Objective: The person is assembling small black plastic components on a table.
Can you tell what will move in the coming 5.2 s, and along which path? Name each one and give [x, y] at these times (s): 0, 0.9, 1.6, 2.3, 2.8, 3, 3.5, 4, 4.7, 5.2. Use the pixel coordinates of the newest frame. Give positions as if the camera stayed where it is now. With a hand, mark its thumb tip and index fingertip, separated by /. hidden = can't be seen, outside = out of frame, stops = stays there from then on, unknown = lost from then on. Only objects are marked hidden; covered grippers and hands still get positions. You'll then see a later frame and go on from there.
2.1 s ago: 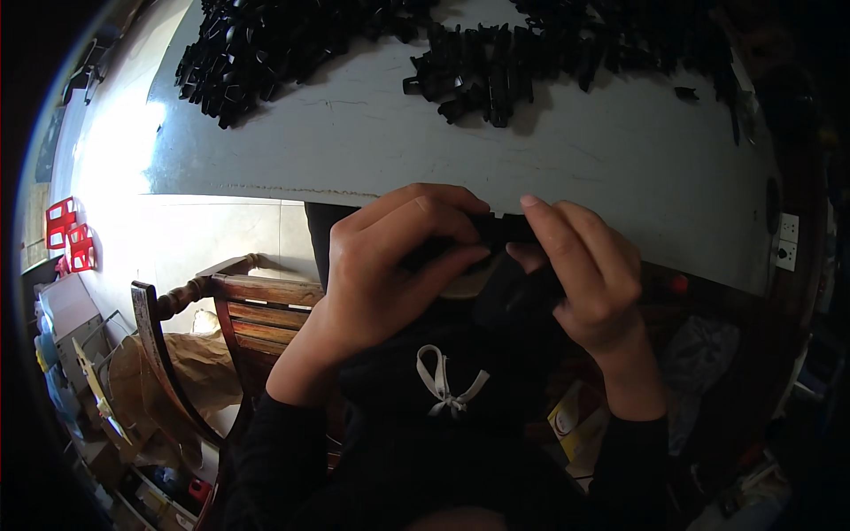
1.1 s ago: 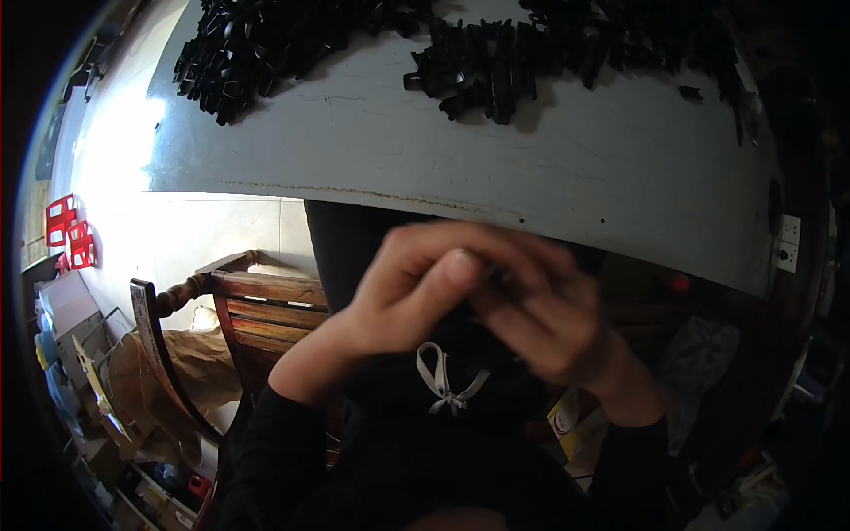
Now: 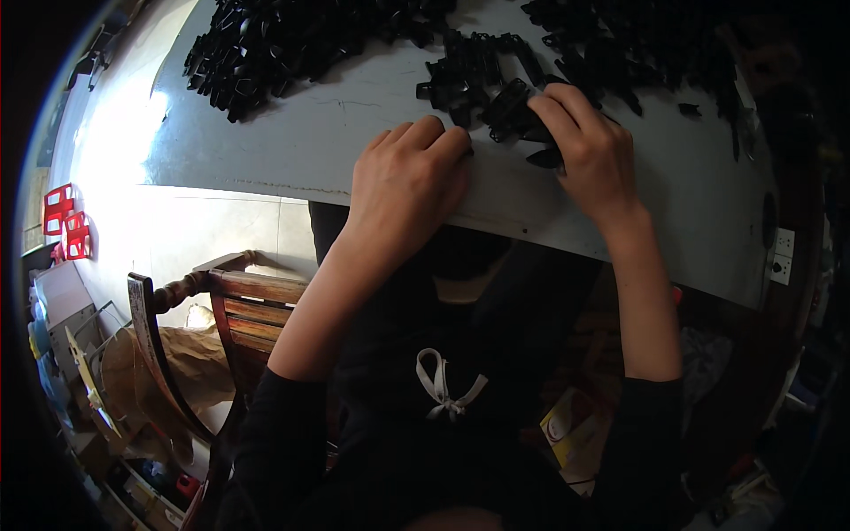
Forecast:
bunch of black plastic clips: [538, 139] [482, 166] [537, 262] [540, 295] [553, 192] [555, 161] [554, 263] [550, 279] [517, 195] [536, 190]
perforated black plastic strip: hidden [468, 138] [479, 218] [488, 254] hidden hidden hidden hidden hidden hidden
perforated black plastic strip: hidden hidden [529, 130] [529, 130] [529, 130] [530, 131] [509, 217] [498, 235] hidden hidden
perforated black plastic strip: hidden hidden [497, 108] [497, 108] [497, 108] [497, 108] [497, 108] [497, 108] [497, 108] [546, 138]
small black plastic cap: hidden hidden [443, 112] [443, 112] [443, 112] [448, 113] [474, 206] [472, 237] hidden hidden
left hand: [452, 166]/[451, 153] [436, 210]/[433, 197] [432, 242]/[426, 228] [480, 291]/[465, 263] [488, 223]/[505, 220] [447, 129]/[439, 121] [453, 226]/[456, 212] [455, 250]/[460, 248] [438, 130]/[438, 122] [431, 174]/[427, 160]
right hand: [565, 122]/[536, 99] [509, 138]/[482, 123] [511, 237]/[499, 194] [507, 283]/[503, 246] [497, 274]/[490, 260] [577, 154]/[549, 126] [547, 234]/[536, 205] [539, 253]/[530, 228] [500, 200]/[496, 160] [547, 195]/[544, 157]

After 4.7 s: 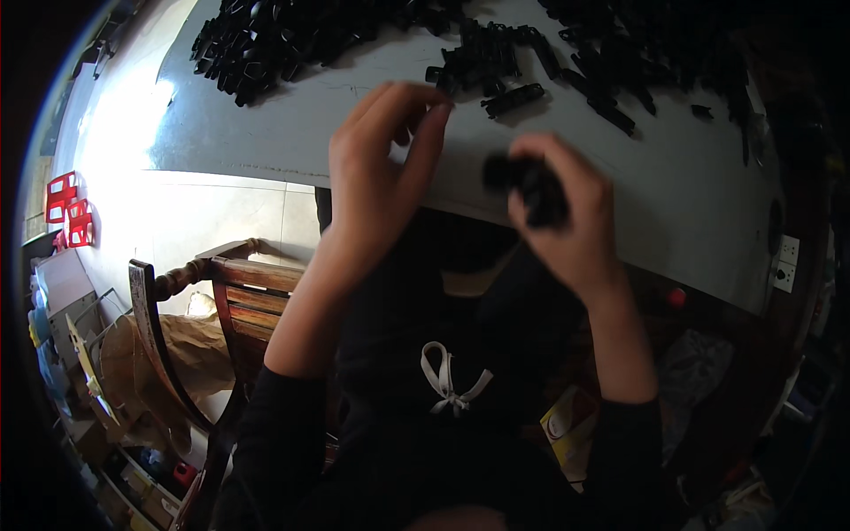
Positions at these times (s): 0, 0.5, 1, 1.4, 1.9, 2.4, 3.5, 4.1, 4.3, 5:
bunch of black plastic clips: [531, 189] [548, 185] [551, 281] [519, 298] [488, 313] hidden hidden hidden hidden hidden
perforated black plastic strip: [514, 100] [561, 132] [501, 217] [488, 241] hidden hidden hidden hidden hidden hidden
perforated black plastic strip: [612, 114] [612, 114] [612, 114] [612, 114] [612, 114] [608, 136] [539, 253] hidden hidden hidden
perforated black plastic strip: hidden hidden hidden hidden hidden hidden [591, 94] [591, 94] [586, 90] [595, 156]
small black plastic cap: hidden hidden hidden hidden hidden hidden hidden hidden [441, 76] [467, 170]
left hand: [454, 118]/[454, 111] [444, 164]/[441, 149] [458, 228]/[460, 220] [479, 240]/[518, 235] [506, 212]/[506, 180] [483, 128]/[487, 124] [492, 261]/[487, 255] [524, 238]/[537, 224] [444, 89]/[443, 63] [470, 187]/[473, 151]
right hand: [513, 193]/[511, 152] [559, 190]/[558, 151] [530, 251]/[535, 208] [500, 287]/[493, 257] [478, 316]/[487, 277] [615, 148]/[618, 126] [545, 272]/[555, 239] [490, 270]/[485, 251] [575, 122]/[581, 97] [587, 163]/[606, 147]

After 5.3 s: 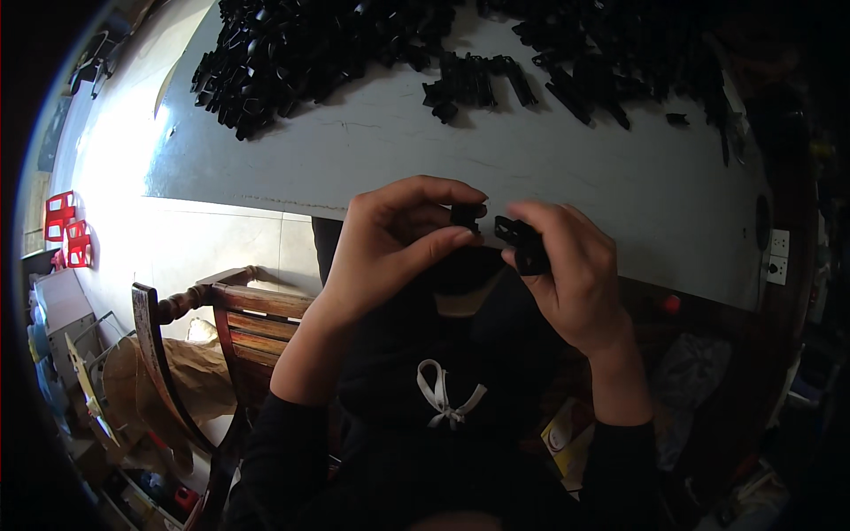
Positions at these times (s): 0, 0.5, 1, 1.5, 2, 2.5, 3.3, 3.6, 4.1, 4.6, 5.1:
perforated black plastic strip: [514, 231] [497, 238] [496, 250] [498, 267] [504, 264] [505, 271] hidden hidden hidden hidden hidden
perforated black plastic strip: [521, 84] [521, 84] [521, 84] [521, 84] [521, 84] [521, 84] [521, 84] [522, 95] [508, 197] hidden hidden
small black plastic cap: [466, 216] [471, 234] [470, 250] [476, 267] [474, 263] [479, 269] hidden hidden hidden hidden hidden
bunch of black plastic clips: [531, 258] [524, 280] [518, 295] [523, 302] [538, 308] [540, 313] [540, 128] [538, 113] [560, 239] [498, 316] [572, 94]
left hand: [464, 233]/[470, 191] [474, 252]/[482, 215] [472, 266]/[482, 227] [480, 283]/[488, 247] [473, 282]/[481, 242] [477, 286]/[489, 242] [456, 135]/[455, 123] [441, 137]/[431, 129] [462, 207]/[464, 198] [469, 215]/[520, 246] [423, 88]/[417, 71]
right hand: [505, 243]/[521, 211] [511, 249]/[515, 223] [505, 263]/[511, 232] [501, 278]/[509, 247] [511, 287]/[529, 257] [517, 291]/[531, 259] [521, 132]/[538, 116] [519, 110]/[546, 105] [555, 227]/[531, 188] [484, 278]/[466, 264] [577, 109]/[577, 78]

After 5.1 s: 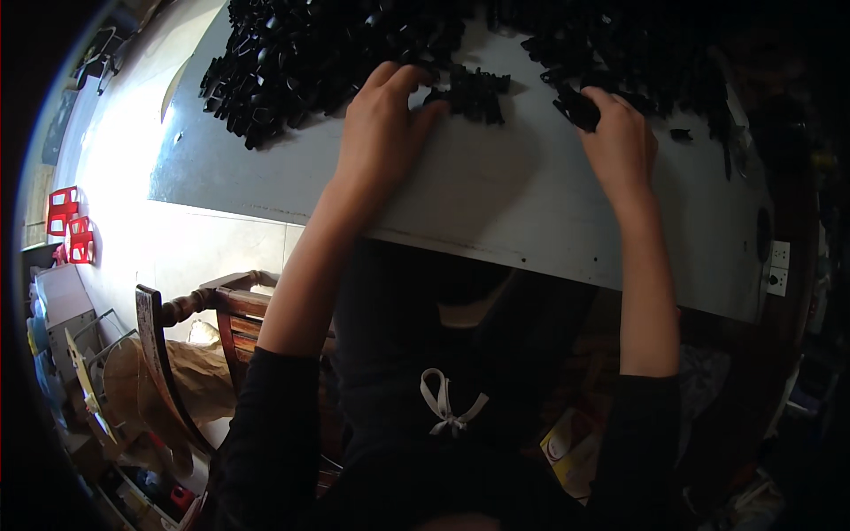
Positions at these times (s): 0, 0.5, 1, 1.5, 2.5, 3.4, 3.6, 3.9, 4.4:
perforated black plastic strip: hidden [557, 174] [508, 236] [518, 245] hidden hidden hidden hidden hidden
perforated black plastic strip: hidden hidden hidden hidden hidden [527, 150] [513, 214] [498, 230] hidden
small black plastic cap: hidden [449, 162] [483, 230] [491, 237] hidden hidden hidden hidden hidden
small black plastic cap: hidden hidden hidden hidden hidden [434, 127] [464, 199] [471, 227] hidden
bunch of black plastic clips: [579, 110] [579, 207] [556, 290] [565, 305] hidden [555, 187] [559, 255] [546, 277] [479, 372]
left hand: [433, 103]/[427, 86] [446, 172]/[438, 160] [470, 251]/[471, 236] [477, 258]/[474, 246] [494, 292]/[538, 320] [435, 135]/[432, 125] [452, 216]/[450, 204] [453, 243]/[457, 237] [459, 279]/[508, 315]
right hand: [584, 125]/[584, 94] [555, 197]/[564, 166] [543, 260]/[537, 223] [551, 274]/[550, 237] [489, 319]/[477, 303] [546, 191]/[547, 158] [551, 238]/[540, 202] [538, 260]/[533, 217] [473, 316]/[470, 308]

